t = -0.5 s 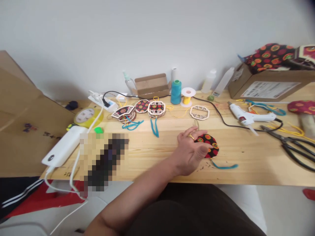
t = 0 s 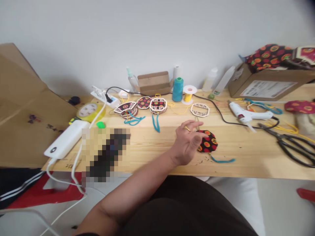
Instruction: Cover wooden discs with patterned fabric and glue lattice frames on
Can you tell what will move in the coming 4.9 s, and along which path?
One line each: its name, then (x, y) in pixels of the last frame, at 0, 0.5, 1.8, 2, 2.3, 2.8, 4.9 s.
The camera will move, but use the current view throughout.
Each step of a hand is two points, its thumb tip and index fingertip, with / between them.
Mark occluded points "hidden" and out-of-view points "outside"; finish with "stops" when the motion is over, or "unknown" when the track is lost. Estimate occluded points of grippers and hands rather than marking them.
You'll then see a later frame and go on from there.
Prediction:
left hand: (202, 137)/(210, 138) (199, 136)/(198, 124) (204, 143)/(203, 133) (203, 142)/(203, 133) (192, 135)/(196, 130) (203, 141)/(205, 136) (195, 142)/(198, 129)

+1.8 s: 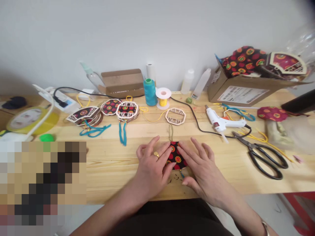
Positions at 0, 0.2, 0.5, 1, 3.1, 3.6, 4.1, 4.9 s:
left hand: (173, 161)/(174, 149) (172, 160)/(173, 148) (159, 153)/(164, 146) (170, 160)/(173, 153) (162, 162)/(166, 147) (166, 167)/(164, 149) (166, 163)/(165, 146) (170, 164)/(167, 144)
right hand: (179, 183)/(178, 148) (179, 183)/(178, 149) (191, 162)/(190, 148) (187, 152)/(185, 154) (257, 164)/(257, 165) (205, 160)/(199, 145) (199, 161)/(192, 147) (195, 157)/(188, 142)

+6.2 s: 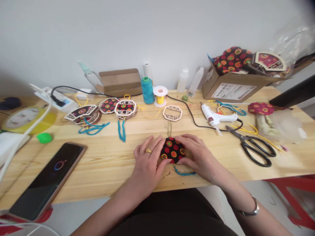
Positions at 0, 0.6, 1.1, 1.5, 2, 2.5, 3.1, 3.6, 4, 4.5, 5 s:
left hand: (165, 156)/(166, 141) (165, 156)/(176, 148) (164, 156)/(175, 148) (164, 156)/(175, 148) (164, 157)/(174, 147) (163, 154)/(169, 143) (171, 164)/(172, 153) (171, 162)/(171, 147) (171, 160)/(166, 141) (170, 169)/(177, 158) (171, 167)/(175, 164)
right hand: (179, 159)/(174, 139) (180, 149)/(175, 133) (171, 121)/(167, 123) (176, 119)/(172, 121) (185, 135)/(176, 130) (171, 174)/(169, 144) (172, 187)/(172, 147) (172, 184)/(172, 146) (172, 185)/(172, 147) (166, 172)/(164, 145) (164, 167)/(164, 144)

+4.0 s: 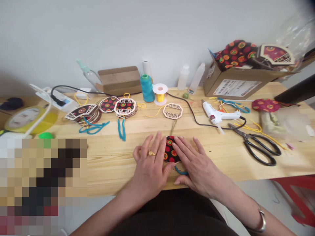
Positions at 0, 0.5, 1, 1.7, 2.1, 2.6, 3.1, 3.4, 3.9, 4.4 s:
left hand: (171, 159)/(167, 140) (170, 168)/(177, 157) (171, 166)/(175, 163) (163, 156)/(169, 144) (162, 151)/(166, 136) (164, 157)/(171, 146) (169, 161)/(175, 153) (175, 163)/(182, 154) (166, 157)/(172, 150) (159, 137)/(157, 148)
right hand: (173, 184)/(172, 146) (166, 171)/(164, 144) (164, 166)/(164, 143) (190, 150)/(187, 136) (186, 153)/(180, 144) (188, 166)/(183, 149) (190, 173)/(186, 153) (184, 168)/(182, 146) (185, 162)/(181, 144) (186, 124)/(188, 128)

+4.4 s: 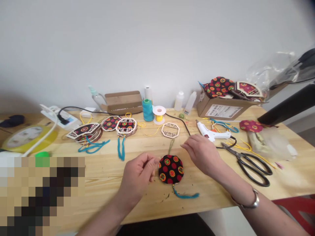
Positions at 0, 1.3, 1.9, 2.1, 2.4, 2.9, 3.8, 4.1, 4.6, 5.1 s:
octagonal wooden lattice frame: (170, 130) (173, 172) (173, 170) (173, 166) (172, 167) stops
left hand: (160, 158)/(157, 169) (164, 165)/(166, 158) (164, 167)/(166, 157) (168, 175)/(169, 154) (169, 178)/(165, 156) (168, 178)/(167, 158) (163, 183)/(161, 154) (166, 184)/(163, 155) (167, 183)/(163, 155) (167, 182)/(162, 157)
right hand: (184, 144)/(186, 148) (197, 185)/(183, 177) (186, 171)/(181, 159) (185, 167)/(179, 155) (181, 175)/(176, 158) (180, 176)/(175, 161) (184, 174)/(184, 155) (181, 182)/(180, 155) (180, 181)/(177, 157) (179, 180)/(176, 157)

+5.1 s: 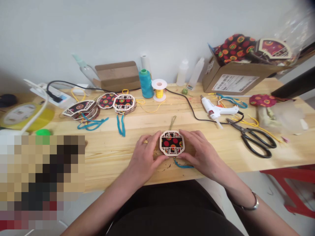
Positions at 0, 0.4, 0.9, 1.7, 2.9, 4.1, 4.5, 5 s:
left hand: (167, 154)/(162, 132) (167, 155)/(160, 130) (165, 149)/(164, 129) stops

